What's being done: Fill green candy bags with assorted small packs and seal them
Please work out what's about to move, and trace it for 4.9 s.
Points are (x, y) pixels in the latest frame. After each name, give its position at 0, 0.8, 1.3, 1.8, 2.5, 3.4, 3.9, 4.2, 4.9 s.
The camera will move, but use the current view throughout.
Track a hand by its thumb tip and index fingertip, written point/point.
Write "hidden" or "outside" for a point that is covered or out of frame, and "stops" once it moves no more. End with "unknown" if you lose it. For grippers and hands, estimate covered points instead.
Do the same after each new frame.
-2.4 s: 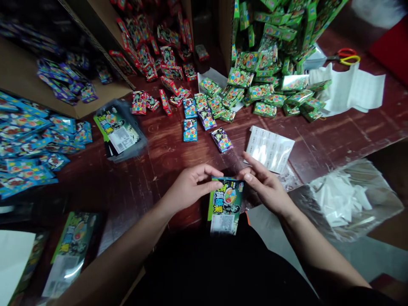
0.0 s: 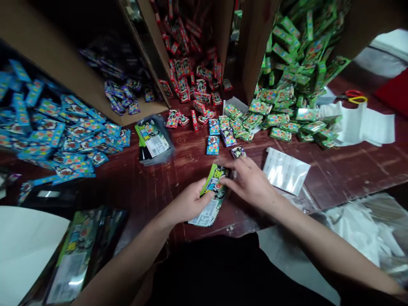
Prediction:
green candy bag: (211, 196) (205, 191) (200, 192) (200, 192) (200, 192) (201, 190) (204, 190) (204, 198) (196, 190)
small blue candy pack: (213, 145) (213, 145) (213, 145) (213, 145) (213, 145) (225, 173) (225, 176) (226, 172) (226, 188)
small purple candy pack: (238, 154) (238, 154) (238, 154) (238, 154) (238, 154) (238, 172) (239, 176) (242, 175) (234, 189)
left hand: (216, 193)/(221, 187) (202, 176)/(198, 175) (166, 134)/(163, 112) unknown
right hand: (222, 179)/(223, 169) (210, 184)/(210, 182) (194, 137)/(188, 112) (175, 131)/(169, 109) (189, 140)/(187, 117) (235, 186)/(236, 153) (233, 186)/(232, 157) (234, 186)/(237, 154) (228, 201)/(224, 169)

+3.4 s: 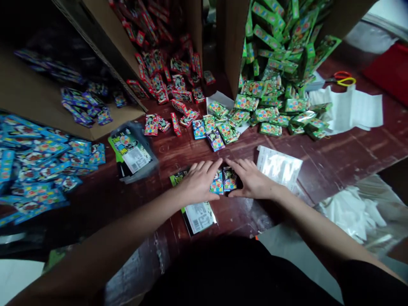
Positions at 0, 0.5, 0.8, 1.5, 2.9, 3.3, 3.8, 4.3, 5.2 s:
green candy bag: (194, 202) (196, 203) (198, 211) (187, 205) (183, 195) (183, 195) (185, 193) (185, 195) (196, 201)
small blue candy pack: (217, 181) (216, 186) (217, 182) (218, 201) hidden hidden hidden hidden hidden
small purple candy pack: (230, 179) (231, 184) (234, 183) (227, 201) hidden hidden hidden hidden hidden
small red candy pack: (175, 123) (175, 123) (175, 123) (175, 123) hidden (193, 154) (228, 187) (233, 190) (227, 200)
small green candy pack: hidden hidden hidden hidden hidden (233, 181) (244, 193) (250, 191) (236, 201)
left hand: (219, 191)/(221, 158) (186, 215)/(213, 197) (191, 224)/(207, 198) (192, 218)/(192, 190) (183, 152)/(179, 123) (198, 158)/(196, 132) (234, 198)/(231, 164) (234, 202)/(237, 168) (204, 214)/(211, 187)
right hand: (229, 195)/(225, 159) (226, 196)/(222, 165) (228, 196)/(226, 161) (222, 214)/(214, 181) (229, 149)/(212, 127) (231, 179)/(238, 172) (252, 206)/(245, 184) (251, 206)/(243, 169) (230, 214)/(220, 182)

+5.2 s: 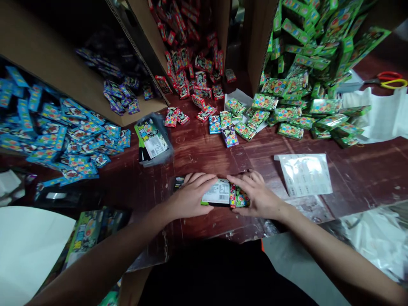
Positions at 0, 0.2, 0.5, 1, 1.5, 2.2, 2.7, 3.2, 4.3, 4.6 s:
green candy bag: (203, 192) (200, 191) (202, 191) (202, 186) (209, 184) (226, 207) (227, 210) (231, 211) (244, 202) (244, 202)
small green candy pack: (242, 196) (239, 192) (235, 192) (234, 179) (245, 165) (231, 174) hidden hidden hidden hidden
sheet of clear stickers: (305, 174) (305, 174) (305, 174) (305, 174) (305, 174) (305, 174) (305, 174) (305, 174) (298, 167) (300, 164)
left hand: (209, 204)/(218, 179) (208, 203)/(217, 179) (211, 204)/(219, 179) (214, 197)/(218, 172) (223, 191)/(221, 165) (226, 189)/(221, 167) (221, 176)/(223, 172) (232, 177)/(232, 177) (279, 159)/(278, 143) (282, 150)/(282, 140)
right hand: (234, 209)/(228, 175) (241, 213)/(237, 174) (242, 205)/(232, 179) (243, 194)/(234, 168) (252, 164)/(250, 150) (237, 178)/(232, 171) (242, 184)/(241, 179) (245, 179)/(245, 181) (303, 153)/(301, 154) (303, 152)/(301, 140)

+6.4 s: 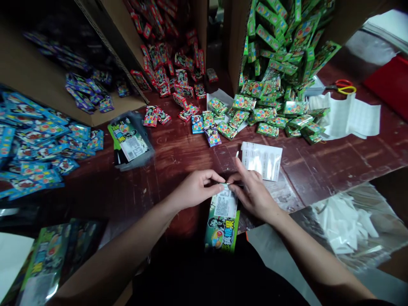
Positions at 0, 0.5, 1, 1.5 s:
green candy bag: (222, 218) (212, 175) (214, 219) (210, 218)
left hand: (226, 189)/(225, 185) (191, 183)/(182, 168) (211, 203)/(209, 186) (199, 187)/(202, 181)
right hand: (232, 187)/(237, 159) (246, 179)/(270, 158) (231, 196)/(237, 168) (223, 194)/(241, 164)

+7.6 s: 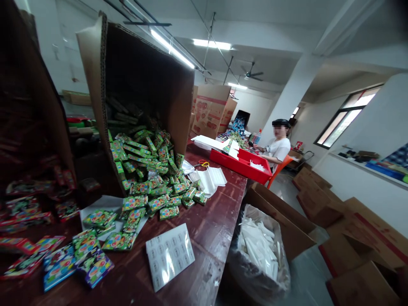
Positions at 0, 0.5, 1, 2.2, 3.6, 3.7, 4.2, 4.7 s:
small blue candy pack: (59, 266) (59, 266) (59, 266) (51, 286) outside outside outside outside
small purple candy pack: (96, 267) (96, 267) (96, 267) (98, 290) outside outside outside outside

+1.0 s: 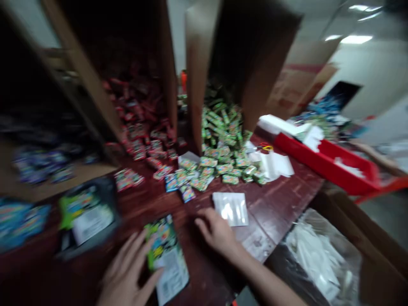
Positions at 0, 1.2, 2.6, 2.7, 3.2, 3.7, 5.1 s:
green candy bag: (166, 258) (148, 294) (148, 294) (148, 294) outside (136, 295) (154, 283)
small blue candy pack: (171, 182) (168, 187) (176, 222) (179, 227) (193, 257) (194, 260) (196, 261)
small purple candy pack: (187, 193) (185, 202) (193, 221) (193, 224) (207, 257) (209, 265) (210, 258)
small red candy pack: (124, 178) (132, 191) (144, 219) stops
left hand: (158, 262)/(162, 236) (136, 202)/(137, 180) (177, 238)/(178, 203) (179, 244)/(181, 206) outside/(169, 253) outside/(164, 255) (170, 299)/(179, 247)
right hand: (198, 222)/(197, 217) (168, 198)/(163, 178) (194, 237)/(190, 204) (192, 244)/(192, 203) (205, 280)/(198, 227) (204, 283)/(201, 233) (207, 282)/(194, 248)

